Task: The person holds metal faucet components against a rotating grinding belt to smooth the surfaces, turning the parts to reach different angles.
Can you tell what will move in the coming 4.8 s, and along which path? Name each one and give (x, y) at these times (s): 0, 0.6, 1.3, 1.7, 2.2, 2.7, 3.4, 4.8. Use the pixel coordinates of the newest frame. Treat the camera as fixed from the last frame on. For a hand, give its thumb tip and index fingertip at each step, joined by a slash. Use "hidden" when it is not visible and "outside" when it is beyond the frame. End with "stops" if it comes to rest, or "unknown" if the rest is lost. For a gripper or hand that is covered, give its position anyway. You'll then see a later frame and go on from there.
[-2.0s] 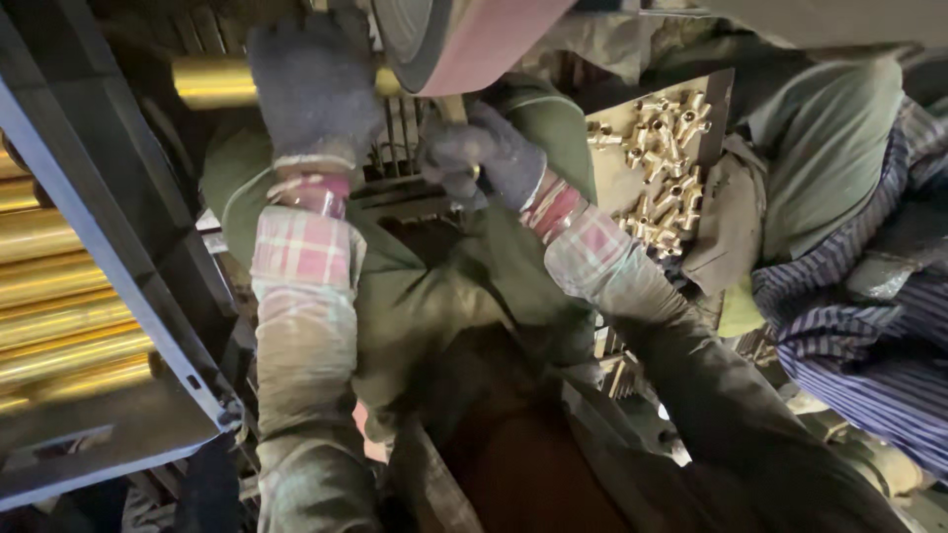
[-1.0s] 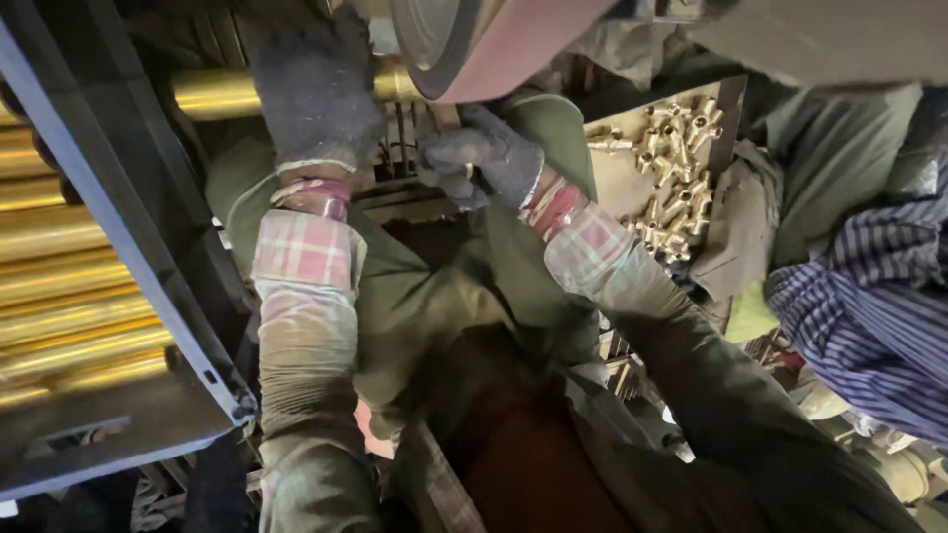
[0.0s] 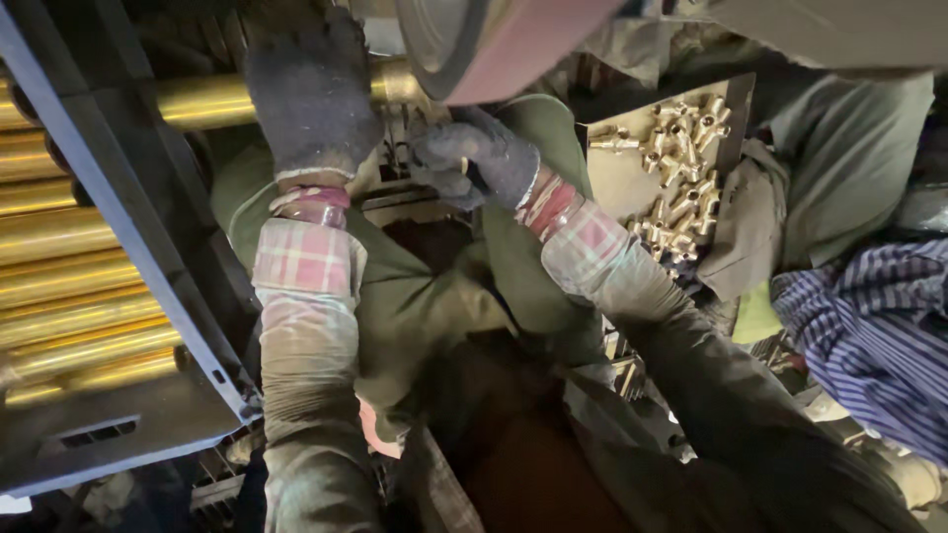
brass faucet body with spout: (341, 89) (377, 90) (369, 55) (365, 64) (404, 189) (537, 245) (451, 130) (448, 127)
small dirty folded rag: hidden (368, 154) (358, 141) (359, 147) (377, 207) hidden hidden hidden
left hand: (356, 83)/(339, 27) (334, 102)/(307, 42) (335, 38)/(323, 8) (345, 58)/(320, 3) (417, 215)/(357, 177) (460, 212)/(430, 156) (366, 52)/outside (393, 43)/outside
right hand: (440, 146)/(442, 152) (450, 158)/(446, 118) (471, 119)/(451, 118) (463, 144)/(453, 132) (481, 238)/(476, 191) (564, 283)/(512, 286) (473, 161)/(441, 169) (460, 148)/(432, 152)

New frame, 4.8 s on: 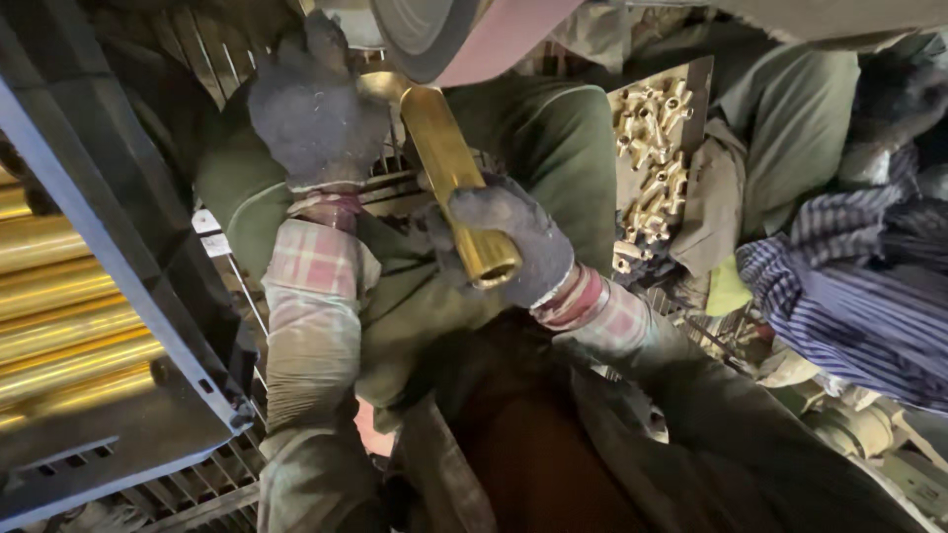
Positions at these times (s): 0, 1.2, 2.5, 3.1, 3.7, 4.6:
brass faucet body with spout: (444, 160) (449, 179) (478, 196) (514, 280) (474, 288) (424, 167)
left hand: (374, 72)/(323, 21) (403, 105)/(348, 98) (430, 166)/(385, 145) (437, 279)/(396, 235) (350, 264)/(327, 224) (378, 121)/(366, 74)
right hand: (469, 192)/(435, 193) (471, 249)/(446, 228) (530, 273)/(478, 256) (528, 261)/(475, 253) (511, 384)/(474, 302) (471, 230)/(407, 230)

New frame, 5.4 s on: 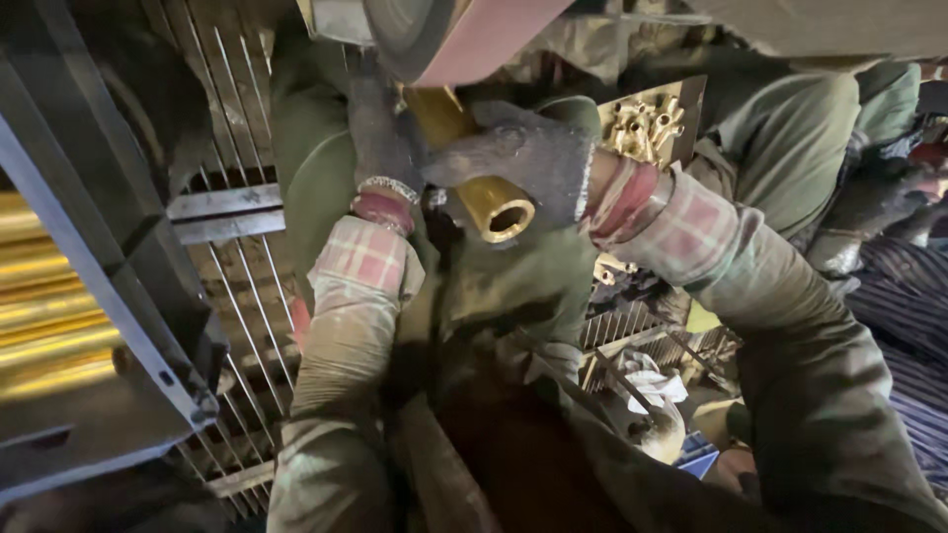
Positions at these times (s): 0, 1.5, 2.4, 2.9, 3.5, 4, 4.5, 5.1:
brass faucet body with spout: (452, 136) (471, 249) (449, 126) (465, 128) (453, 121) (463, 119) stops
left hand: (401, 96)/(380, 43) (404, 208)/(406, 146) (393, 63)/(400, 42) (412, 102)/(387, 52) (415, 86)/(384, 35) (416, 79)/(395, 45) (407, 71)/(399, 40) (386, 58)/(396, 36)
right hand: (481, 206)/(431, 174) (485, 369)/(497, 260) (457, 186)/(424, 171) (472, 103)/(482, 129) (464, 193)/(444, 129) (461, 228)/(449, 141) (489, 139)/(452, 152) (491, 103)/(436, 119)

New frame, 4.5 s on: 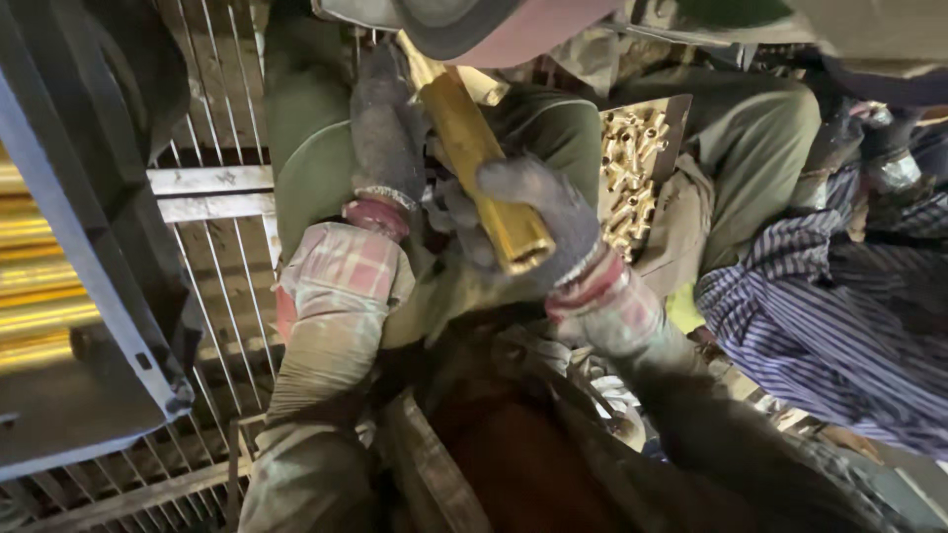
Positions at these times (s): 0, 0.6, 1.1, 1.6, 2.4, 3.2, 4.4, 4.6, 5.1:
brass faucet body with spout: (468, 145) (465, 141) (463, 134) (463, 147) (454, 140) (462, 158) (475, 127) (471, 135) (474, 262)
left hand: (402, 80)/(394, 47) (381, 66)/(391, 43) (382, 64)/(394, 53) (376, 80)/(371, 46) (362, 60)/(367, 36) (373, 83)/(377, 50) (377, 85)/(370, 45) (371, 77)/(371, 41) (358, 211)/(372, 171)
right hand: (494, 169)/(451, 175) (497, 133)/(438, 141) (483, 140)/(441, 148) (488, 213)/(453, 197) (473, 183)/(443, 167) (504, 189)/(441, 185) (540, 137)/(460, 119) (539, 164)/(451, 138) (494, 331)/(460, 247)

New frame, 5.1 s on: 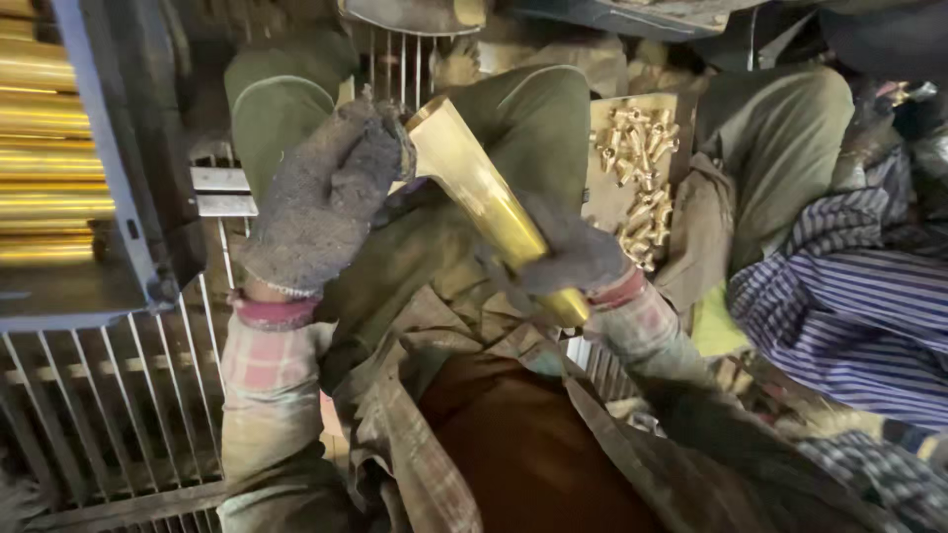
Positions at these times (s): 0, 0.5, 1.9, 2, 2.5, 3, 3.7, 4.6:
brass faucet body with spout: (489, 204) (532, 188) (520, 213) (500, 193) (504, 209) (511, 149) (507, 61) (509, 67)
small dirty folded rag: (397, 141) (299, 160) (392, 198) (363, 177) (418, 173) (429, 142) (433, 103) (441, 101)
left hand: (372, 153)/(386, 116) (369, 190)/(281, 124) (391, 226)/(380, 163) (367, 205)/(352, 148) (409, 184)/(422, 157) (421, 156)/(428, 119) (415, 77)/(408, 58) (421, 73)/(416, 60)
right hand: (512, 273)/(477, 194) (502, 247)/(523, 136) (525, 218)/(493, 198) (509, 242)/(476, 210) (498, 256)/(491, 192) (514, 135)/(523, 105) (509, 67)/(514, 33) (520, 99)/(484, 41)

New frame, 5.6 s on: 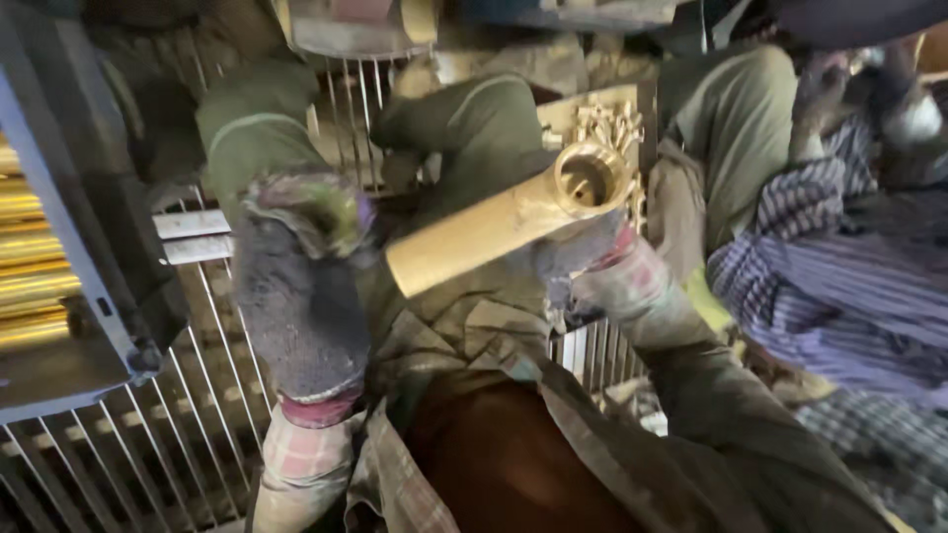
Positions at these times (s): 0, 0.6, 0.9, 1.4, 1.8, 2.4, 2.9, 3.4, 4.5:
brass faucet body with spout: (570, 204) (522, 156) (470, 107) (461, 108) (450, 105) (449, 108) (445, 115) (445, 105) (440, 103)
small dirty folded rag: (314, 210) (376, 193) (387, 122) (391, 98) (380, 96) (382, 98) (377, 114) (378, 99) (368, 103)
left hand: (322, 277)/(317, 233) (388, 245)/(362, 173) (367, 130)/(372, 76) (363, 90)/(365, 81) (352, 83)/(362, 83) (359, 87)/(361, 74) (348, 107)/(355, 92) (347, 92)/(352, 83) (346, 92)/(345, 96)
right hand: (537, 251)/(503, 195) (479, 178)/(456, 117) (453, 125)/(438, 78) (457, 98)/(442, 91) (442, 97)/(429, 79) (445, 97)/(426, 86) (461, 89)/(424, 124) (431, 110)/(429, 77) (418, 112)/(412, 73)

